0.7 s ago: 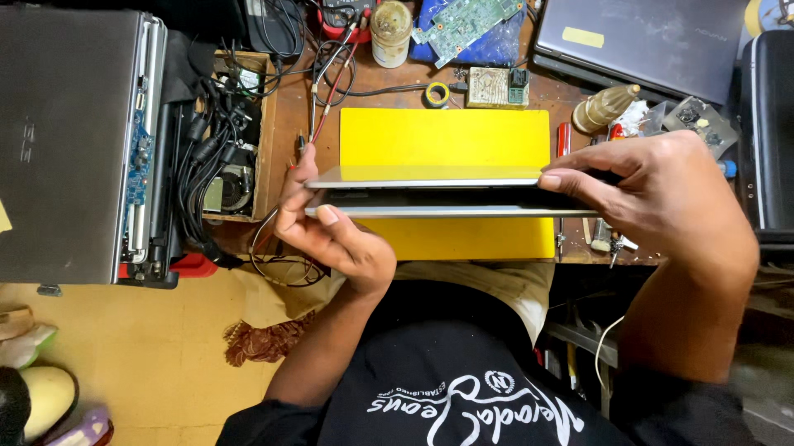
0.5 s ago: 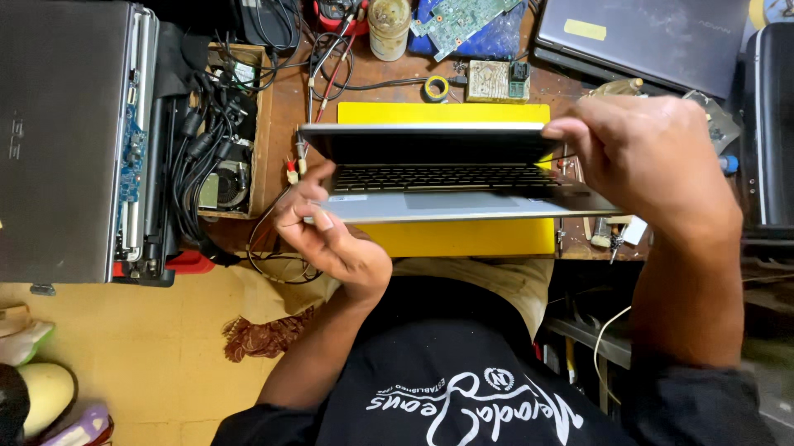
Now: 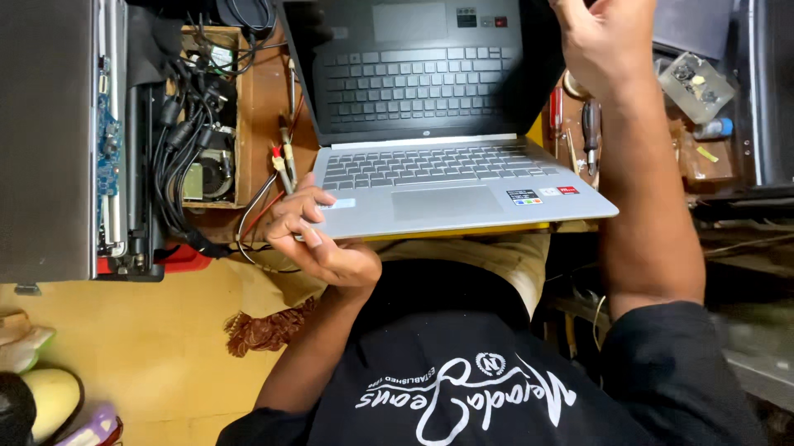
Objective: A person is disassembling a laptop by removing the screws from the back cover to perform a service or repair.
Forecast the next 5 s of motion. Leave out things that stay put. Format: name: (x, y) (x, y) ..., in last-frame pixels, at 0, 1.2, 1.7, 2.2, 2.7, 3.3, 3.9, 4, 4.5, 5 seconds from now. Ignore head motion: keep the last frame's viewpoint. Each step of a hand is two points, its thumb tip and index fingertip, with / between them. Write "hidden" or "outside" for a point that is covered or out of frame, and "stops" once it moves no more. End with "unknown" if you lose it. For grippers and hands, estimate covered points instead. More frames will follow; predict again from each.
silver HP laptop: (424, 139) (429, 119) (434, 115) (435, 113) (431, 115) stops
thin metal pry tool: hidden hidden hidden hidden hidden hidden hidden hidden (586, 154) (592, 131)
left hand: (310, 229)/(314, 227) (409, 201)/(341, 197) (446, 186)/(364, 177) (447, 187)/(368, 175) (447, 190)/(367, 179) (447, 194)/(375, 179) (455, 194)/(375, 178) (451, 194)/(374, 177) (457, 195)/(382, 179) (451, 193)/(371, 180)
right hand: outside/(593, 11) (560, 181)/(550, 135) (631, 161)/(627, 151) (607, 155)/(600, 147) (584, 149)/(599, 148) (592, 145)/(602, 146) (581, 145)/(598, 145) (594, 144)/(612, 146) (602, 154)/(607, 163) (586, 142)/(601, 148)

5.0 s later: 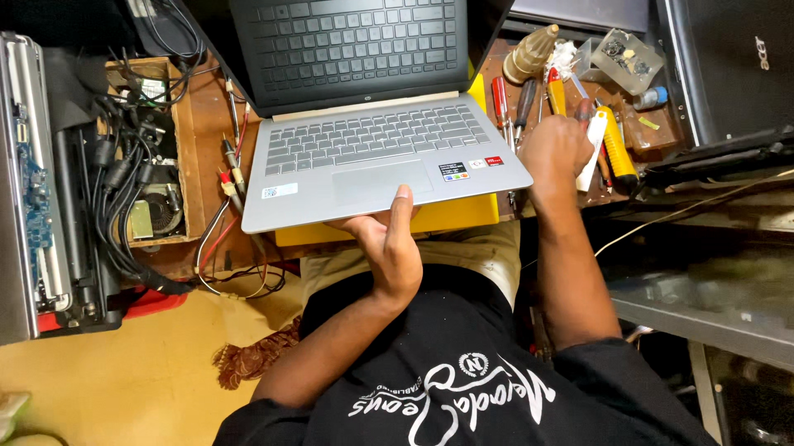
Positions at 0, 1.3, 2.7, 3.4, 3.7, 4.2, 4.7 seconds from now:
silver HP laptop: (368, 108) (349, 112) (351, 118) (331, 138) (339, 134) (325, 137) (330, 135)
thin metal pry tool: (538, 121) hidden (605, 99) (330, 152) (294, 150) (285, 155) (284, 156)
left hand: (404, 186)/(320, 183) (348, 205)/(342, 218) (230, 234)/(309, 173) (230, 239)/(308, 205) (242, 234)/(298, 197) (230, 232)/(288, 202) (243, 233)/(297, 211)
right hand: (535, 132)/(550, 137) (644, 109)/(638, 128) (587, 97)/(559, 101) (287, 220)/(290, 221) (259, 220)/(266, 215) (251, 226)/(258, 222) (249, 227)/(258, 224)

